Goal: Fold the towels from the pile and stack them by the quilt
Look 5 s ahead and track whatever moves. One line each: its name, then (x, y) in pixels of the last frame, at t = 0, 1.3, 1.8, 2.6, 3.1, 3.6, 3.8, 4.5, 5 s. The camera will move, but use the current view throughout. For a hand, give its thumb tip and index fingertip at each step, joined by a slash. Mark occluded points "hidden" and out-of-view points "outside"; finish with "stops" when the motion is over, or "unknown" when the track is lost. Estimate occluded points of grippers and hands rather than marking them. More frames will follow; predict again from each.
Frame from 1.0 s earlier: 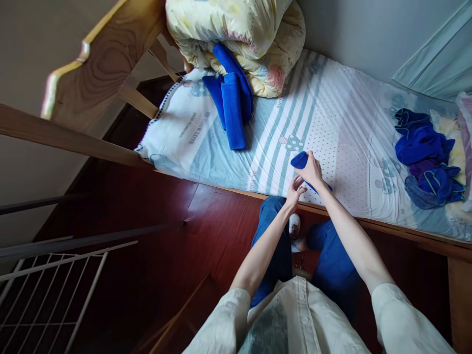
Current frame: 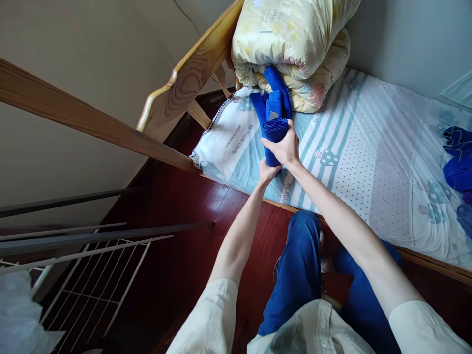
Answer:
left hand: (283, 164)/(277, 158) (276, 171)/(255, 161) (317, 215)/(321, 214) (354, 228)/(365, 226) (349, 228)/(358, 227) (368, 233)/(371, 232) (420, 250)/(424, 243) unknown
right hand: (260, 136)/(274, 124) (273, 159)/(295, 137) (372, 221)/(376, 221) outside (471, 216)/(470, 211) outside unknown

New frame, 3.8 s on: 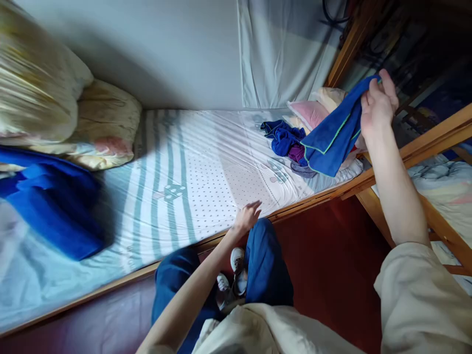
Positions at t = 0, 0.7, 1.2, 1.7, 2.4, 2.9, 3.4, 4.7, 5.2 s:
blue towel with green trim: (336, 136) (256, 250) (198, 254) (199, 256) (240, 236) (204, 260) (216, 223) (212, 186) (214, 188)
left hand: (259, 208)/(262, 201) (232, 211)/(244, 199) (101, 280)/(174, 219) (52, 244)/(90, 229) (56, 233)/(73, 221) outside unknown
right hand: (366, 87)/(372, 73) (283, 207)/(286, 195) (263, 219)/(259, 214) (310, 195)/(302, 190) (348, 180)/(345, 176) (342, 190)/(340, 188) (322, 185)/(327, 184) (276, 196)/(271, 198) (279, 200)/(274, 202)

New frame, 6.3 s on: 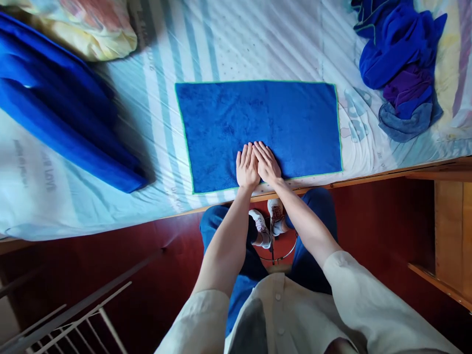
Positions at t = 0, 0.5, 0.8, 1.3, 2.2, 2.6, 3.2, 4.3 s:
left hand: (259, 158)/(256, 143) (256, 158)/(255, 144) (257, 158)/(254, 144) (256, 158)/(254, 145) (220, 158)/(217, 143) (233, 152)/(230, 137) (217, 121)/(205, 108) (251, 146)/(247, 131)
right hand: (256, 156)/(246, 142) (262, 156)/(254, 141) (301, 149)/(300, 135) (320, 147)/(322, 133) stops

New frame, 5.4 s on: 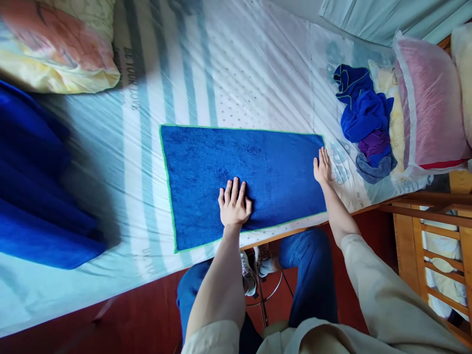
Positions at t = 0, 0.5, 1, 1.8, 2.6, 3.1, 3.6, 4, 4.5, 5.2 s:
blue towel with green trim: (247, 182) (247, 182) (247, 182) (247, 182) (247, 182) (247, 182) (247, 182) (264, 178) (260, 175) (260, 174)
left hand: (247, 198)/(245, 180) (247, 198)/(245, 180) (247, 198)/(244, 180) (255, 213)/(253, 195) (269, 291)/(266, 303) (278, 281)/(273, 296) (261, 224)/(264, 216) (261, 173)/(266, 164) (265, 131)/(263, 125) (266, 115)/(261, 113)
right hand: (315, 157)/(318, 148) (252, 157)/(249, 141) (311, 144)/(316, 132) (322, 202)/(322, 189) (286, 284)/(284, 277) (275, 252)/(272, 245) (269, 226)/(267, 222) stops

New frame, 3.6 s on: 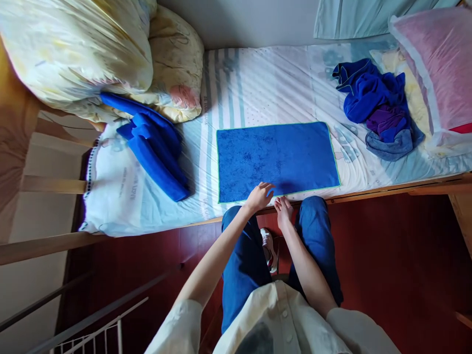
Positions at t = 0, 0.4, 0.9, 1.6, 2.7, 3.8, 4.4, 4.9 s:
blue towel with green trim: (277, 160) (277, 161) (276, 161) (276, 161) (281, 156) (273, 113) (256, 169) (255, 141)
left hand: (271, 191)/(276, 188) (274, 157)/(278, 151) (277, 127)/(276, 125) (277, 116)/(274, 117) (276, 89)/(271, 91) (69, 6)/(77, 1) (50, 153)/(60, 138) (160, 108)/(156, 106)
right hand: (280, 196)/(279, 195) (282, 196)/(280, 197) (281, 197)/(279, 197) (281, 197)/(278, 197) (296, 197)/(293, 201) (425, 71)/(429, 65) (395, 129)/(407, 120) (322, 100)/(332, 98)

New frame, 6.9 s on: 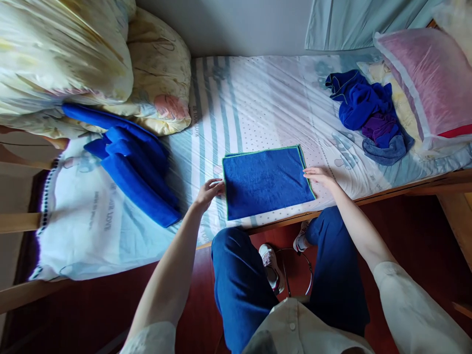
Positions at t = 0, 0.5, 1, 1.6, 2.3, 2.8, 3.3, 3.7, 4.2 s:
right hand: (301, 175)/(302, 173) (292, 147)/(295, 147) (298, 146)/(300, 147) (293, 146)/(296, 142) (279, 159)/(281, 144) (306, 187)/(301, 177) (312, 193)/(315, 191) (308, 191)/(314, 190) (309, 195)/(307, 191)

